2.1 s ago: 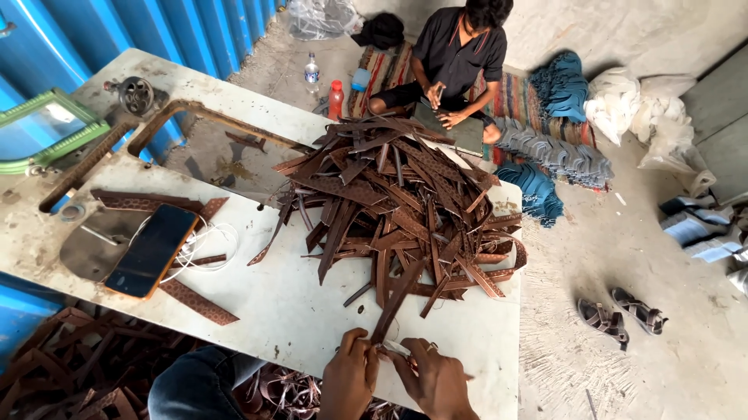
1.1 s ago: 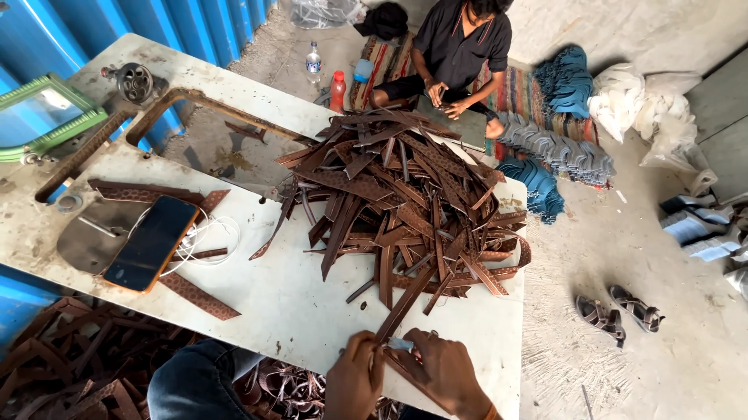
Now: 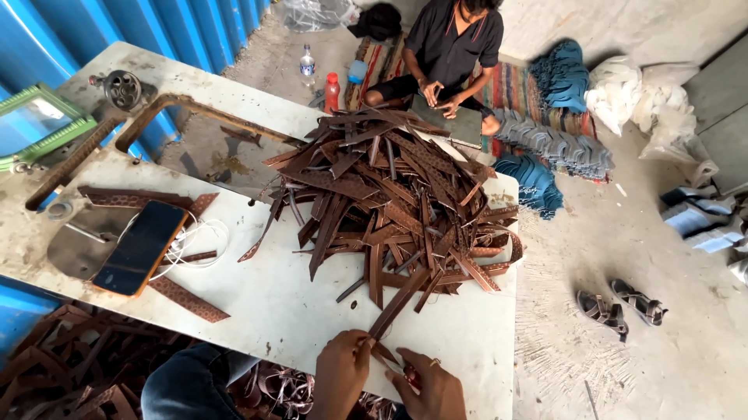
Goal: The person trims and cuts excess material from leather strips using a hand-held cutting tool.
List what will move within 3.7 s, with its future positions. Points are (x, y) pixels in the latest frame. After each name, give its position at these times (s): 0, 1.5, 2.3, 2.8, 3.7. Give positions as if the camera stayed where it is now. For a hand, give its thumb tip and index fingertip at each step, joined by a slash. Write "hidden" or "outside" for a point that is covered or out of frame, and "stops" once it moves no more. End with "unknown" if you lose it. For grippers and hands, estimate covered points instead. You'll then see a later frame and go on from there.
small metal thread snips: (397, 366) (385, 345) (375, 350) (375, 347) (375, 343)
left hand: (371, 340)/(367, 341) (366, 348)/(362, 346) (355, 342)/(355, 342) (353, 347)/(350, 347) (351, 341)/(349, 351)
right hand: (391, 373)/(402, 350) (387, 354)/(389, 344) (375, 359)/(381, 350) (374, 352)/(379, 340) (372, 351)/(381, 342)

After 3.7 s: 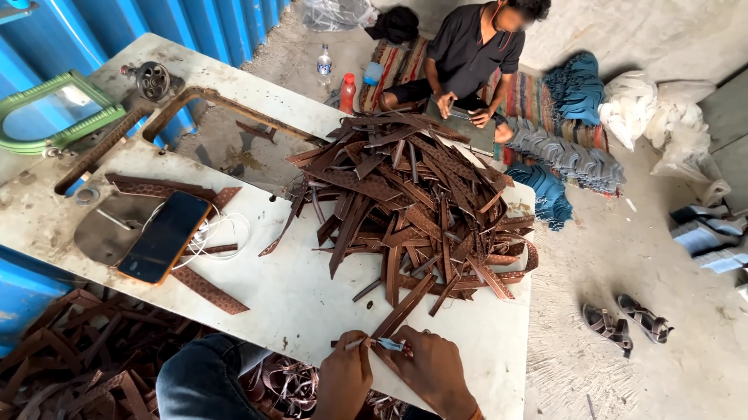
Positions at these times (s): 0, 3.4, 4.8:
small metal thread snips: (393, 345) (412, 382) (423, 348)
left hand: (368, 342)/(365, 352) (364, 397)/(365, 387) (381, 353)/(373, 345)
right hand: (390, 352)/(398, 344) (395, 388)/(403, 378) (416, 350)/(423, 341)

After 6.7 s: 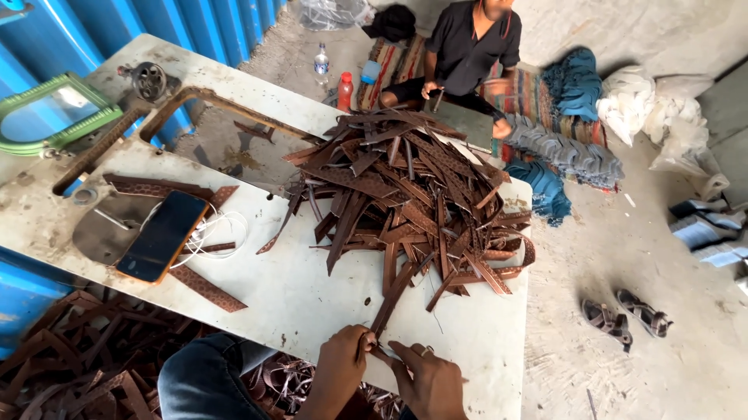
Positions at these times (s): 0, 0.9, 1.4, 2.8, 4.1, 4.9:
left hand: (368, 339)/(367, 339) (369, 341)/(369, 341) (369, 346)/(369, 344) (364, 334)/(367, 343) (347, 336)/(351, 340) (348, 337)/(349, 340)
right hand: (395, 361)/(392, 342) (390, 355)/(391, 340) (392, 354)/(390, 337) (392, 360)/(388, 344) (386, 357)/(394, 351) (381, 353)/(390, 348)

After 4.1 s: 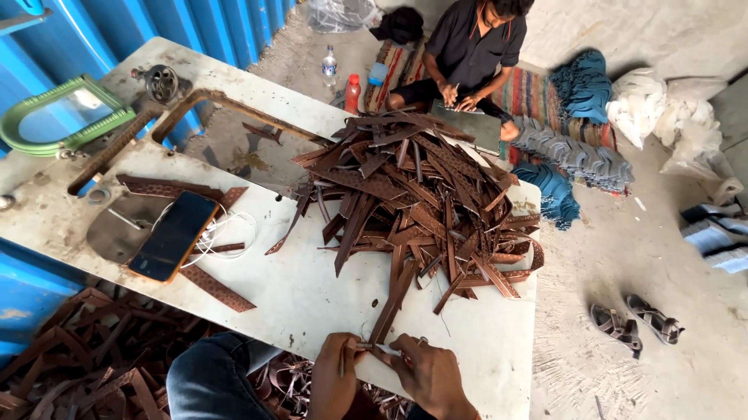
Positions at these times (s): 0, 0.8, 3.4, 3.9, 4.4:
small metal thread snips: (389, 349) (383, 347) hidden (429, 382) (429, 357)
brown Y-shaped leather strap: (396, 265) (396, 265) (369, 346) (387, 333) (389, 325)
left hand: (350, 336)/(355, 340) (351, 337)/(353, 340) (340, 388)/(332, 366) (371, 339)/(357, 323) (385, 344)/(381, 339)
right hand: (390, 357)/(398, 351) (385, 353)/(393, 348) (418, 389)/(410, 381) (432, 384)/(428, 368) (417, 358)/(426, 340)

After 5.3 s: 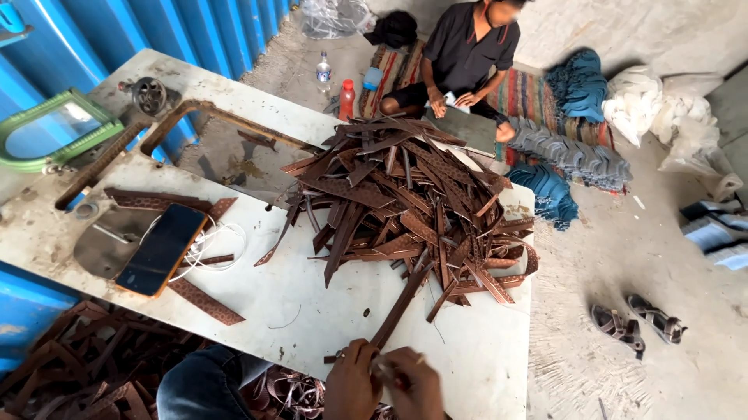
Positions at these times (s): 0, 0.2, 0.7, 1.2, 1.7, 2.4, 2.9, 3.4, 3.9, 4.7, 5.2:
small metal thread snips: (395, 375) (400, 362) (394, 364) (393, 361) (393, 359) (393, 357) (391, 356) (393, 359) (392, 359) stops
left hand: (381, 371)/(376, 348) (373, 355)/(371, 353) (373, 350)/(369, 352) (374, 364)/(374, 352) (373, 348)/(368, 349) (371, 349)/(369, 350) (372, 351)/(369, 352) (371, 364)/(372, 356) (367, 352)/(369, 350) (367, 369)/(366, 355) (355, 349)/(357, 352)

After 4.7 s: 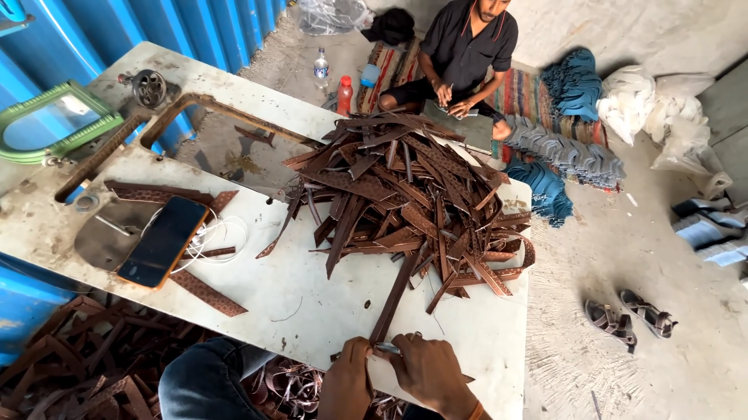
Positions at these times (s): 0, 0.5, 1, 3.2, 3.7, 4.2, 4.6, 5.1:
small metal thread snips: (388, 348) (386, 353) (390, 353) hidden (453, 350) (433, 358) (406, 367) (411, 362)
left hand: (366, 361)/(366, 347) (355, 342)/(356, 345) (341, 330)/(349, 339) unknown
right hand: (391, 354)/(398, 352) (390, 361)/(398, 358) (389, 361)/(397, 354) (433, 386)/(426, 380) (438, 364)/(437, 343) (413, 358)/(419, 352) (401, 373)/(403, 362) (408, 366)/(420, 347)

